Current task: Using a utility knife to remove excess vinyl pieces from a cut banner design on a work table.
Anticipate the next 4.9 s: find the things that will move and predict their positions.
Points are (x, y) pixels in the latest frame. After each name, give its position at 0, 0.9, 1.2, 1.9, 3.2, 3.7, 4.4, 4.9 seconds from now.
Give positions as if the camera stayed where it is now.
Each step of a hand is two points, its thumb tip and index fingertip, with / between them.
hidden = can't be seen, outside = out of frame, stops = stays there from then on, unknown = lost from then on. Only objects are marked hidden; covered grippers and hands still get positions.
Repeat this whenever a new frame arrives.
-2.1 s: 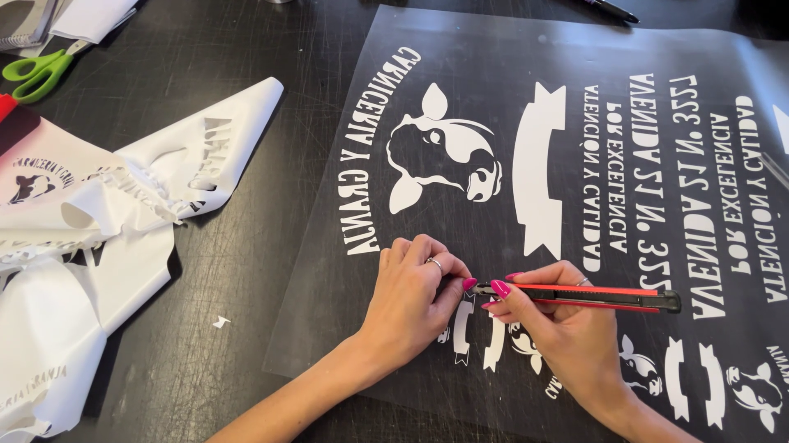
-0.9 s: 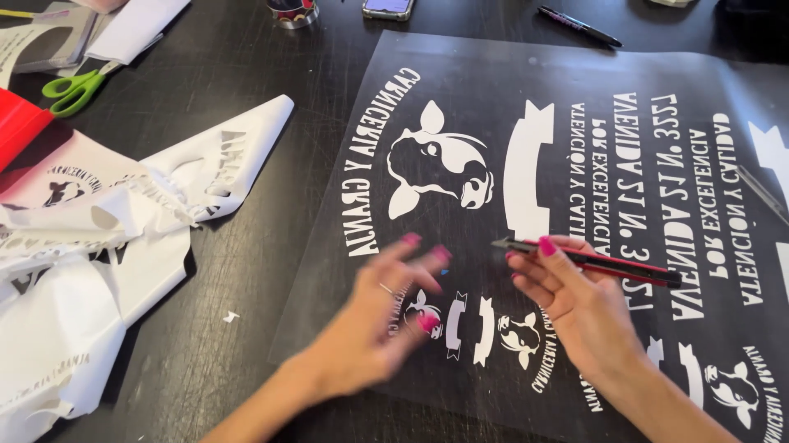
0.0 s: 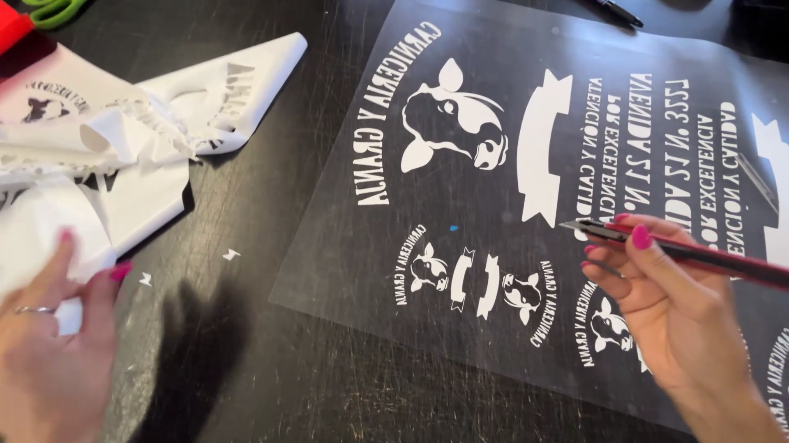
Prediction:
red and black utility knife: (684, 253) (571, 230) (579, 231) (576, 229) (574, 235) stops
left hand: (105, 273)/(61, 233) (450, 273)/(453, 251) (451, 274)/(461, 251) (453, 262)/(467, 247) (445, 260)/(467, 242) (446, 266)/(468, 246) (442, 273)/(466, 244) (440, 274)/(467, 246)
right hand: (632, 243)/(622, 224) (512, 237)/(521, 235) (512, 236)/(524, 237) (513, 232)/(512, 280) (512, 235)/(516, 253) (513, 233)/(521, 241) (516, 235)/(512, 268) (514, 238)/(522, 246)

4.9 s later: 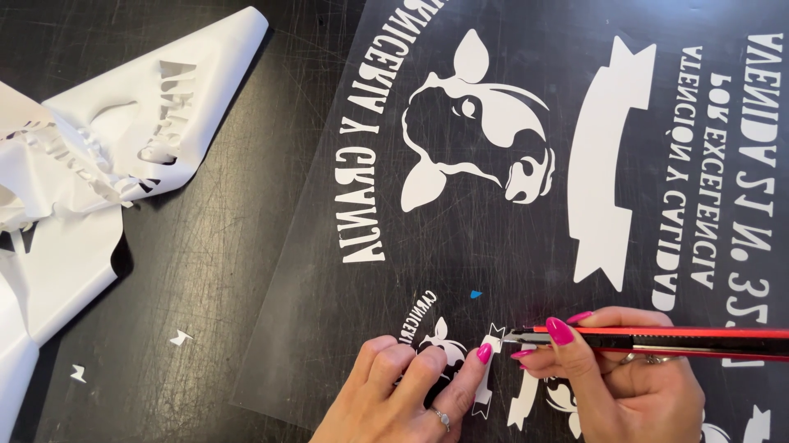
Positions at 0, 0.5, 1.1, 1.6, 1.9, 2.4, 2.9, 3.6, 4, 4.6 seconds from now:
red and black utility knife: (662, 340) (669, 339) (654, 375) (640, 374) (642, 375) (648, 380) (651, 385) (655, 378) (724, 336) (667, 349)
left hand: (448, 383)/(488, 348) (442, 389)/(490, 346) (450, 395)/(482, 352) (453, 389)/(479, 350) (450, 394)/(478, 351) (449, 391)/(481, 349) (451, 392)/(483, 350) (448, 397)/(482, 353) (449, 400)/(482, 357) (463, 417)/(488, 388)
right hand: (560, 322)/(572, 334) (581, 319)/(587, 333) (568, 358)/(589, 366) (547, 347)/(571, 373) (548, 350)/(572, 370) (551, 352)/(575, 373) (550, 355)/(575, 371) (570, 344)/(590, 361) (700, 328)/(703, 303) (578, 346)/(596, 343)

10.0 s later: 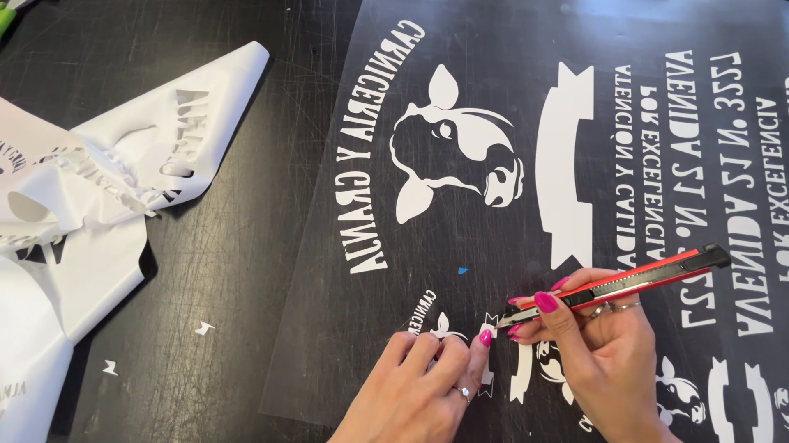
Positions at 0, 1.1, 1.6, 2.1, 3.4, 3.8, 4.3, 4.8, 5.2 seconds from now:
red and black utility knife: (616, 287) (614, 289) (616, 291) (615, 293) (611, 296) (606, 297) (612, 297) (646, 269) (781, 416)
left hand: (463, 364)/(484, 337) (464, 367)/(483, 336) (460, 367)/(482, 337) (466, 360)/(485, 334) (471, 358)/(484, 337) (457, 367)/(469, 352) (460, 362)/(498, 322) (452, 361)/(498, 335) (481, 341)/(485, 333)
right hand: (544, 297)/(560, 291) (543, 302)/(556, 293) (544, 301)/(560, 295) (541, 301)/(555, 298) (537, 307)/(550, 308) (538, 307)/(547, 307) (546, 308)/(558, 304) (605, 264)/(575, 252) (675, 403)/(643, 357)

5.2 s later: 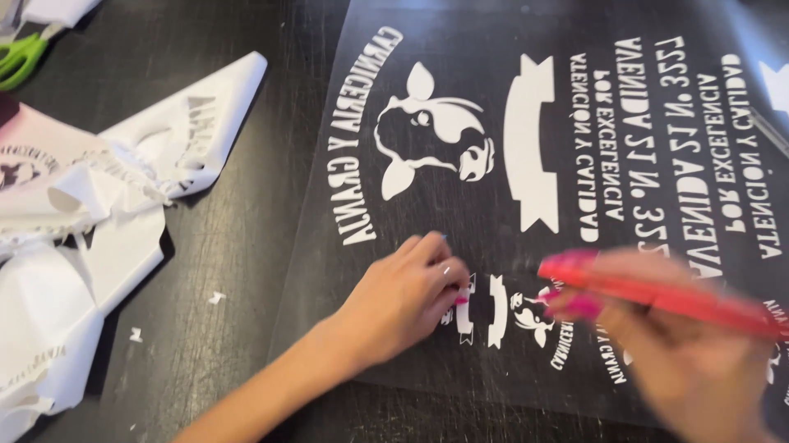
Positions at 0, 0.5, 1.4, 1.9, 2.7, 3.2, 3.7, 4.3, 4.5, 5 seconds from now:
red and black utility knife: (666, 295) (496, 371) (496, 372) (497, 369) (494, 352) (559, 236) (554, 243) stops
left hand: (457, 293)/(459, 286) (457, 279)/(459, 281) (456, 275)/(456, 281) (458, 278)/(457, 283) (459, 294)/(452, 295) (454, 283)/(459, 289) (447, 280)/(459, 288) (457, 289)/(459, 294) stops
right hand: (592, 300)/(569, 270) (482, 374)/(473, 350) (485, 376)/(476, 348) (483, 365)/(478, 349) (500, 369)/(491, 357) (520, 251)/(527, 242) (514, 255)/(521, 255) (520, 255)/(527, 251) (517, 258)/(525, 253) (514, 259)/(522, 255)

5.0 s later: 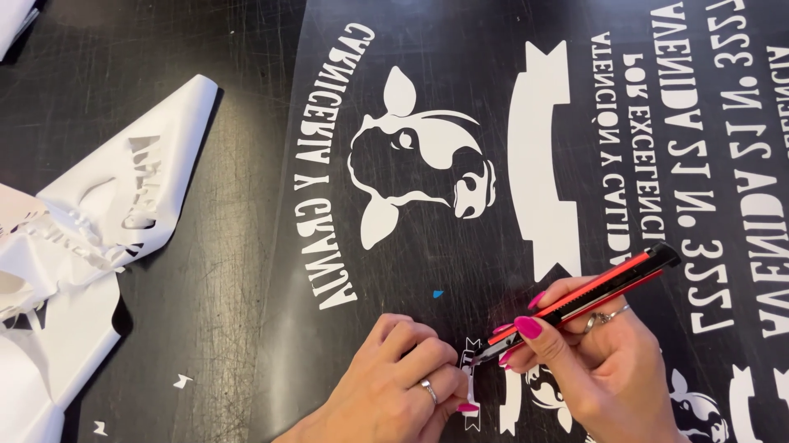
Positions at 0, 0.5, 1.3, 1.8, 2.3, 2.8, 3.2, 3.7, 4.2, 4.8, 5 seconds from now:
red and black utility knife: (579, 304) (579, 304) (570, 317) (576, 315) (577, 316) (586, 319) (582, 323) (582, 322) (588, 321) (613, 275) (666, 300)
white vinyl strip of small ribbon design: (471, 393) (469, 398) (469, 411) (467, 410) (466, 404) (468, 405) (469, 403) (469, 409) stops
left hand: (462, 371)/(456, 385) (461, 377)/(456, 395) (454, 405)/(449, 424) (456, 408)/(450, 417) (450, 406)/(450, 411) (453, 402)/(453, 408) (458, 404)/(454, 408) (455, 402)/(458, 406) (459, 404)/(460, 405) (463, 406)/(462, 408) (462, 410)/(461, 412)
right hand: (527, 324)/(538, 313) (529, 322)/(538, 313) (519, 338)/(530, 324) (522, 334)/(530, 337) (524, 337)/(527, 355) (534, 340)/(549, 324) (531, 339)/(541, 334) (527, 340)/(529, 357) (534, 339)/(544, 334) (590, 293)/(561, 273) (646, 293)/(651, 302)

